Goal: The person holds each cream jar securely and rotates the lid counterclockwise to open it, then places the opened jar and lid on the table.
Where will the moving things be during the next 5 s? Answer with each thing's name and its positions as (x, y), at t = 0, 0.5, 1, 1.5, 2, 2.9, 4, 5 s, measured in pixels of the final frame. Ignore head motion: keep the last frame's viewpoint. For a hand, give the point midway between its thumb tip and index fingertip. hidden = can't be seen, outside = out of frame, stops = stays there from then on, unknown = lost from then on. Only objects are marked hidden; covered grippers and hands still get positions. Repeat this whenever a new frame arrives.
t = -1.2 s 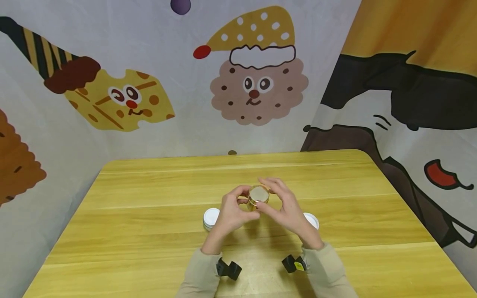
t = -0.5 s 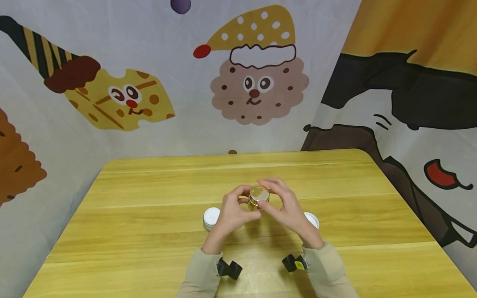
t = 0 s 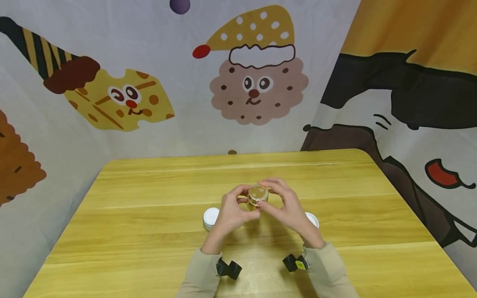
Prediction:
gold cream jar: (254, 204) (254, 203) (254, 203) (254, 203) (253, 201) (244, 200) (244, 205) (243, 205)
gold lid with white lining: (258, 194) (259, 194) (259, 194) (259, 193) (267, 189) (280, 191) (290, 200) (289, 207)
left hand: (259, 202) (259, 201) (259, 201) (260, 201) (256, 203) (246, 204) (246, 207) (245, 209)
right hand: (260, 194) (260, 196) (260, 195) (260, 194) (267, 190) (283, 194) (291, 202) (286, 207)

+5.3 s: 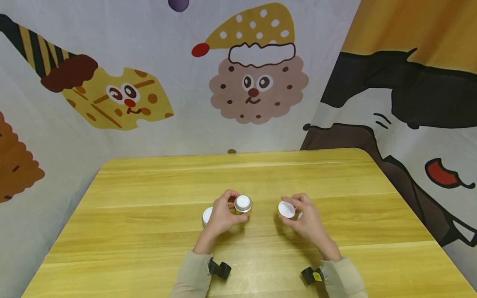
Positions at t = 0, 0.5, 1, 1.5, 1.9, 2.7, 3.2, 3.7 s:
gold cream jar: (243, 204) (243, 204) (243, 205) (244, 205) (244, 205) (247, 212) (249, 215) (249, 216)
gold lid with white lining: (286, 209) (284, 214) (282, 217) stops
left hand: (244, 209) (245, 208) (245, 209) (246, 208) (246, 209) (250, 216) (251, 218) (251, 220)
right hand: (283, 210) (281, 215) (279, 218) stops

